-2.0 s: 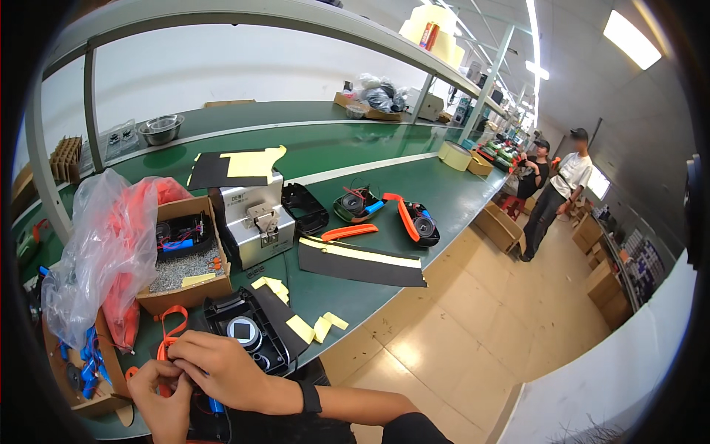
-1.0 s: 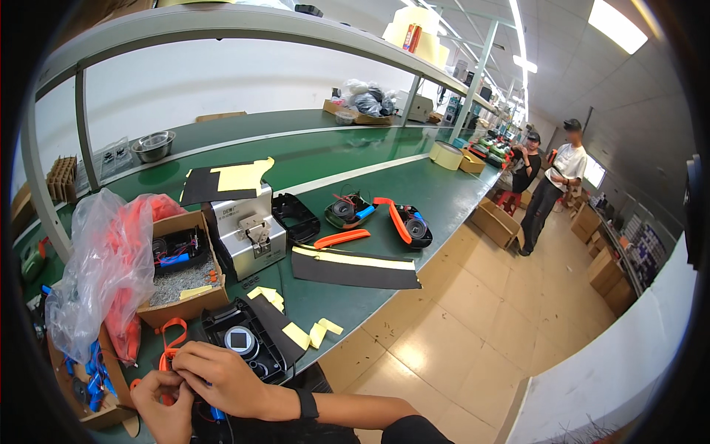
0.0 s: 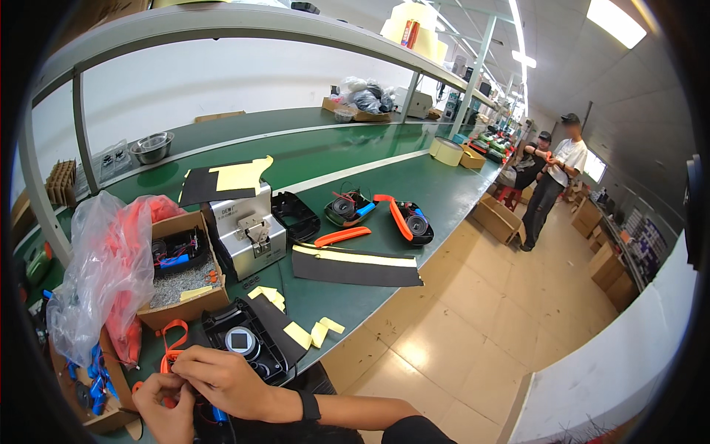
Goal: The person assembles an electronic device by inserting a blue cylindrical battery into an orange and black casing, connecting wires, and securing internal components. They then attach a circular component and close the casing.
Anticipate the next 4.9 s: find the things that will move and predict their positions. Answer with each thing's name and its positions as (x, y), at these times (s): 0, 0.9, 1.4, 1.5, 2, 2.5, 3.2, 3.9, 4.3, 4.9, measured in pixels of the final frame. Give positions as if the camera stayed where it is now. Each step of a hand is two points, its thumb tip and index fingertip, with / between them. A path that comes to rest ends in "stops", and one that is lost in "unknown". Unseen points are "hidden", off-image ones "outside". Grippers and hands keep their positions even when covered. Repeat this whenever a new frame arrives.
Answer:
left hand: (183, 384)/(176, 385) (197, 386)/(189, 378) (199, 381)/(191, 376) (198, 381)/(190, 376) (198, 381)/(191, 377) (200, 380)/(186, 375) (199, 383)/(188, 377) (198, 380)/(187, 371) (177, 374)/(173, 363) (192, 389)/(190, 383)
right hand: (189, 378)/(180, 368) (199, 371)/(190, 364) (205, 372)/(193, 368) (205, 373)/(193, 369) (208, 378)/(197, 371) (208, 375)/(195, 366) (212, 373)/(199, 369) (212, 368)/(194, 367) (206, 363)/(193, 359) (206, 363)/(193, 357)

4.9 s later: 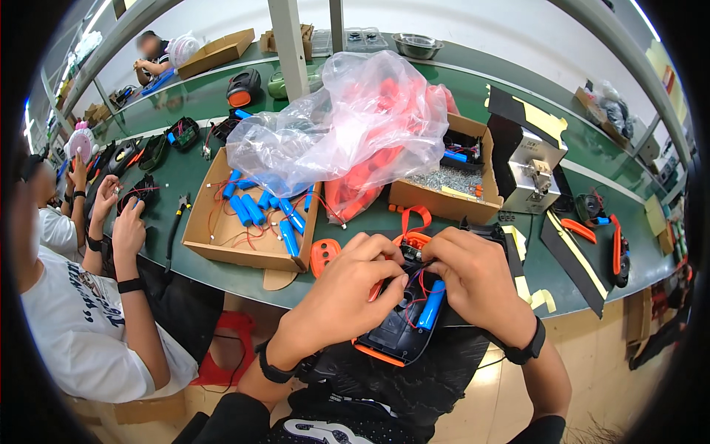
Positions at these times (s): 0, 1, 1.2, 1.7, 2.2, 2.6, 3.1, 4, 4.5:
black and orange casing with strap and blue battery: (405, 305) (408, 305) (411, 305) (413, 305) (409, 304) (409, 304) (407, 305) (402, 305) (425, 302)
left hand: (401, 284)/(400, 276) (413, 291)/(410, 281) (415, 289)/(414, 275) (416, 280)/(410, 276) (413, 280)/(413, 273) (417, 274)/(413, 266) (420, 275)/(414, 270) (418, 273)/(406, 272) (425, 285)/(424, 269)
right hand: (436, 268)/(432, 256) (445, 276)/(433, 271) (448, 273)/(433, 269) (445, 282)/(448, 273) (438, 284)/(438, 276) (439, 289)/(435, 275) (433, 320)/(433, 291) (427, 328)/(429, 295) (439, 318)/(435, 282)

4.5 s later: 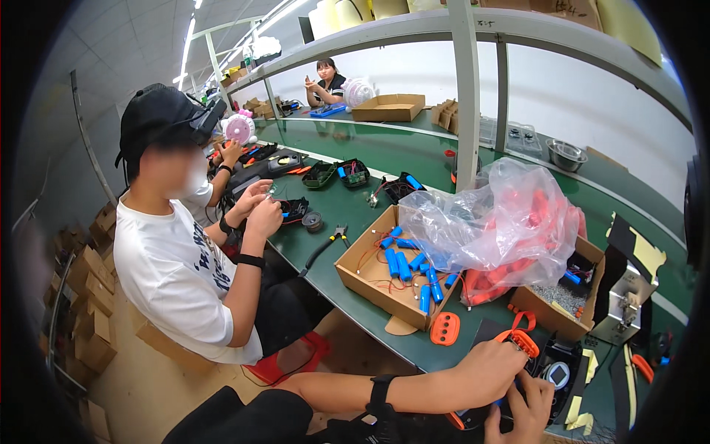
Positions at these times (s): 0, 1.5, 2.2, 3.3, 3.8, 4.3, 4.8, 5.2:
black and orange casing with strap and blue battery: (499, 388) (485, 382) (491, 381) (495, 376) (492, 381) (488, 383) stops
left hand: (505, 375)/(511, 363) (485, 363)/(506, 344) (488, 361)/(503, 332) (479, 374)/(476, 340) (483, 369)/(480, 337) (479, 366)/(487, 336) stops
right hand: (503, 404)/(516, 372) (495, 396)/(512, 367) (528, 399)/(549, 369) (529, 328)/(526, 361) (517, 336)/(534, 364) (516, 337)/(530, 365) (515, 333)/(530, 360) (515, 332)/(523, 360)

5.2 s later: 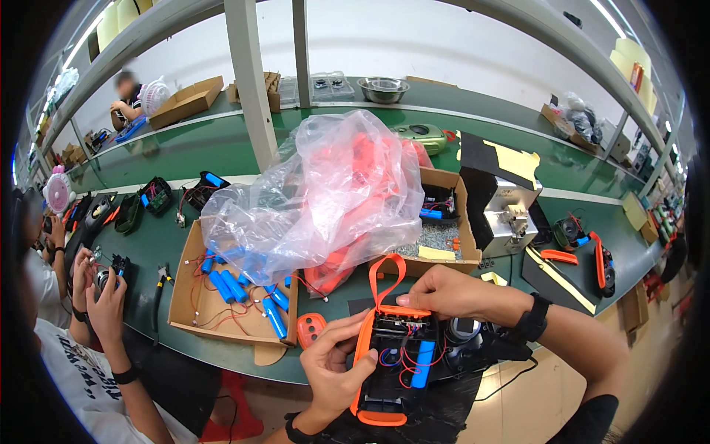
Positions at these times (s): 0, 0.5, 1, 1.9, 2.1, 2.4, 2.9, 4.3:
left hand: (375, 352)/(365, 320) (375, 354)/(366, 324) (378, 354)/(366, 323) (382, 353)/(371, 322) (380, 352)/(370, 321) (377, 350)/(368, 321) (373, 348)/(364, 318) (383, 335)/(383, 299)
right hand: (393, 300)/(420, 321) (390, 305)/(420, 320) (390, 295)/(393, 316) (400, 298)/(423, 320) (401, 294)/(431, 318) (397, 292)/(425, 316) (392, 291)/(413, 312) (415, 311)/(408, 305)

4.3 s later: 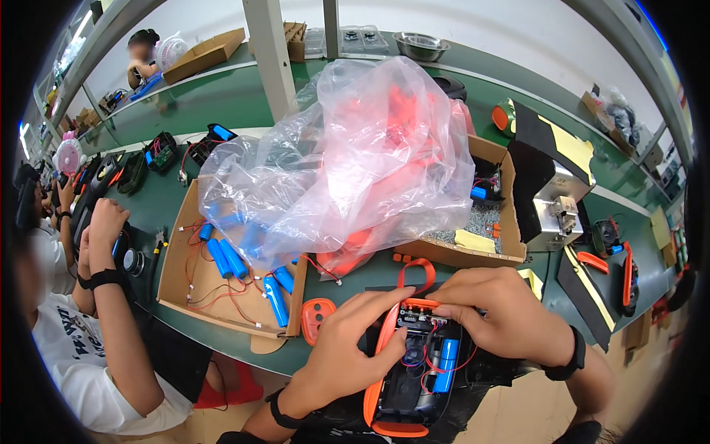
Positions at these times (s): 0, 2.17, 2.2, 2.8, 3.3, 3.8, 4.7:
black and orange casing with strap and blue battery: (415, 366) (420, 349) stops
left hand: (402, 333)/(408, 290) (398, 338)/(410, 301) (398, 336)/(412, 300) stops
right hand: (444, 312)/(437, 302) (464, 324)/(450, 307) (465, 325)/(449, 306) (471, 326)/(455, 308) (472, 329)/(453, 306) (471, 329)/(454, 308) (478, 331)/(451, 302)

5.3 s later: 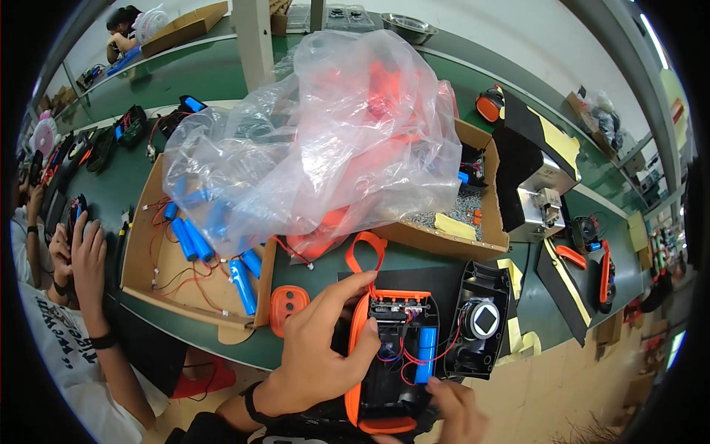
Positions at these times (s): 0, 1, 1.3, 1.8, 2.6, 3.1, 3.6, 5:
black and orange casing with strap and blue battery: (393, 357) (523, 363) (543, 366) (532, 363) (541, 363) (563, 357) (433, 376) (438, 347)
left hand: (374, 324)/(371, 273) (445, 403)/(430, 321) (450, 411)/(432, 334) (451, 413)/(439, 335) (447, 414)/(451, 332) (430, 426)/(443, 335) (382, 347)/(424, 323) (394, 326)/(423, 323)
right hand: (379, 436)/(435, 376) (532, 440)/(567, 380) (540, 441)/(572, 383) (538, 440)/(567, 384) (542, 440)/(565, 389) outside/(568, 410) (406, 420)/(491, 383) (403, 417)/(473, 387)

